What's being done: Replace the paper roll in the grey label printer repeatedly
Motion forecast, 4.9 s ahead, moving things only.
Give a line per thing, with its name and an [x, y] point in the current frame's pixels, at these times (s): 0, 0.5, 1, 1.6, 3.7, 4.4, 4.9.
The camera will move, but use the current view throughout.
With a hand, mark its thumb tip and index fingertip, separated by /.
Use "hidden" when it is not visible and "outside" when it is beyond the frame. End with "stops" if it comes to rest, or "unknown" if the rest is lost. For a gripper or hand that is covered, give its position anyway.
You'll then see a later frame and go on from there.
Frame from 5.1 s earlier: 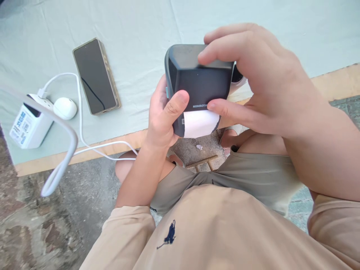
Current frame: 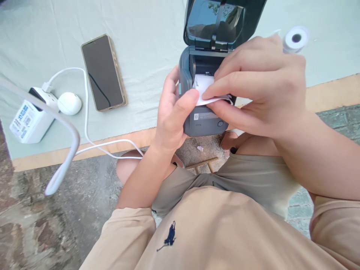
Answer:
grey label printer: [207, 84] [209, 82] [211, 86] [215, 92] [201, 79] [196, 78] [197, 80]
white paper roll with small core: [291, 41] [291, 41] [291, 41] [291, 41] [291, 41] [291, 41] [314, 8]
thin paper roll with wide black core: [207, 89] [214, 96] [216, 116] [212, 126] [287, 46] [254, 80] [254, 80]
left hand: [191, 90]/[195, 73] [207, 105]/[186, 57] [204, 113]/[182, 60] [194, 83]/[205, 77] [173, 80]/[188, 72] [151, 70]/[185, 73] [163, 78]/[185, 69]
right hand: [210, 105]/[204, 101] [220, 105]/[223, 66] unknown

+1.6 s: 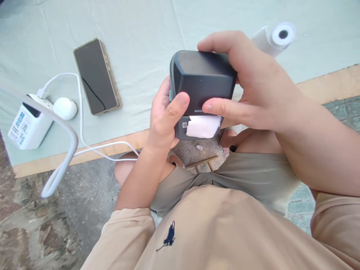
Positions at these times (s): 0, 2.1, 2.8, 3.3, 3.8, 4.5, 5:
grey label printer: [202, 92] [189, 80] [184, 78] [186, 80] [193, 91] [192, 81] [200, 79]
white paper roll with small core: [273, 40] [273, 40] [273, 40] [299, 4] [211, 69] [197, 96] [207, 102]
thin paper roll with wide black core: [202, 126] [269, 43] [243, 78] stops
left hand: [179, 84]/[193, 77] [161, 82]/[176, 73] [138, 73]/[173, 74] [151, 80]/[173, 70] [175, 87]/[183, 70] [194, 97]/[185, 71] [204, 113]/[179, 57]
right hand: [204, 105]/[195, 54] [236, 72]/[236, 55] [287, 59]/outside [284, 34]/outside [209, 91]/[205, 50] [204, 120]/[206, 110] unknown

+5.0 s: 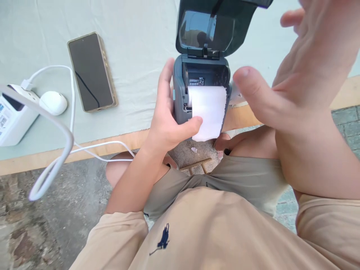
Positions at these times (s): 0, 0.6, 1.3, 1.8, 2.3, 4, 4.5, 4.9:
grey label printer: [201, 84] [204, 92] [202, 97] [205, 95] [202, 87] [199, 89] [200, 87] [201, 91]
white paper roll with small core: [207, 106] [210, 125] [205, 129] [204, 127] [205, 99] [272, 54] stops
thin paper roll with wide black core: [236, 94] [236, 94] [236, 94] [236, 94] hidden [242, 80] [262, 63] [236, 79]
left hand: [204, 117]/[181, 61] [197, 114]/[184, 61] [187, 91]/[194, 71] [163, 80]/[189, 80] [179, 81]/[190, 69] [177, 77]/[187, 69] [178, 76]/[187, 67] [181, 80]/[188, 69]

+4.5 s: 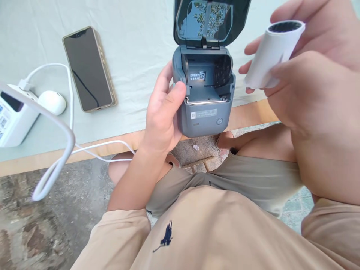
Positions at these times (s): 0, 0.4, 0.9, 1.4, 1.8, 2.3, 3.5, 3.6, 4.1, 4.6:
grey label printer: [204, 84] [205, 88] [204, 84] [208, 92] [209, 92] [207, 97] stops
thin paper roll with wide black core: [273, 55] [243, 74] [206, 98] [214, 119] [213, 124] stops
smartphone in clear case: [89, 69] [89, 69] [89, 69] [89, 69] [89, 69] hidden [121, 90] [120, 91] stops
left hand: [179, 71]/[189, 62] [182, 77]/[190, 63] [185, 81]/[191, 62] [207, 115]/[191, 69] [200, 129]/[187, 70] unknown

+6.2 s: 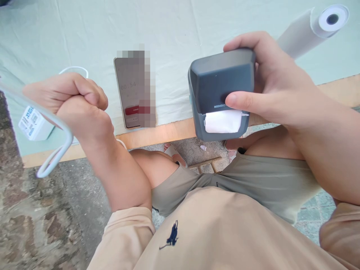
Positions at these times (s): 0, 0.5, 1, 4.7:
grey label printer: [222, 93] [222, 93] [222, 93] [217, 75]
smartphone in clear case: [134, 92] [134, 92] [140, 83] [124, 51]
left hand: [84, 95]/[92, 106] [109, 86]/[110, 56] [145, 102]/[118, 46] [174, 55]/[217, 66]

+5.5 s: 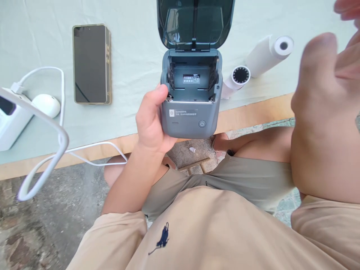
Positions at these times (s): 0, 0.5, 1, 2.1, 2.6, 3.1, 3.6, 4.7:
grey label printer: [192, 86] [193, 87] [197, 98] [207, 89] [200, 99] [201, 100] [197, 98] [206, 95]
white paper roll with small core: [270, 55] [311, 22] [211, 79] [205, 107] [200, 133] [203, 133] [197, 130] [204, 104]
left hand: [147, 73]/[187, 80] [148, 78]/[184, 86] [176, 90]/[185, 74] [195, 132]/[172, 62] [180, 102]/[185, 75] [189, 100]/[192, 82] [163, 86]/[182, 84] [187, 91]/[193, 74]
right hand: [308, 49]/outside [297, 41]/[304, 1] [207, 82]/[206, 68] [252, 63]/[241, 31] [219, 108]/[206, 68] [215, 113]/[210, 75] [224, 110]/[209, 72] [224, 93]/[219, 75]

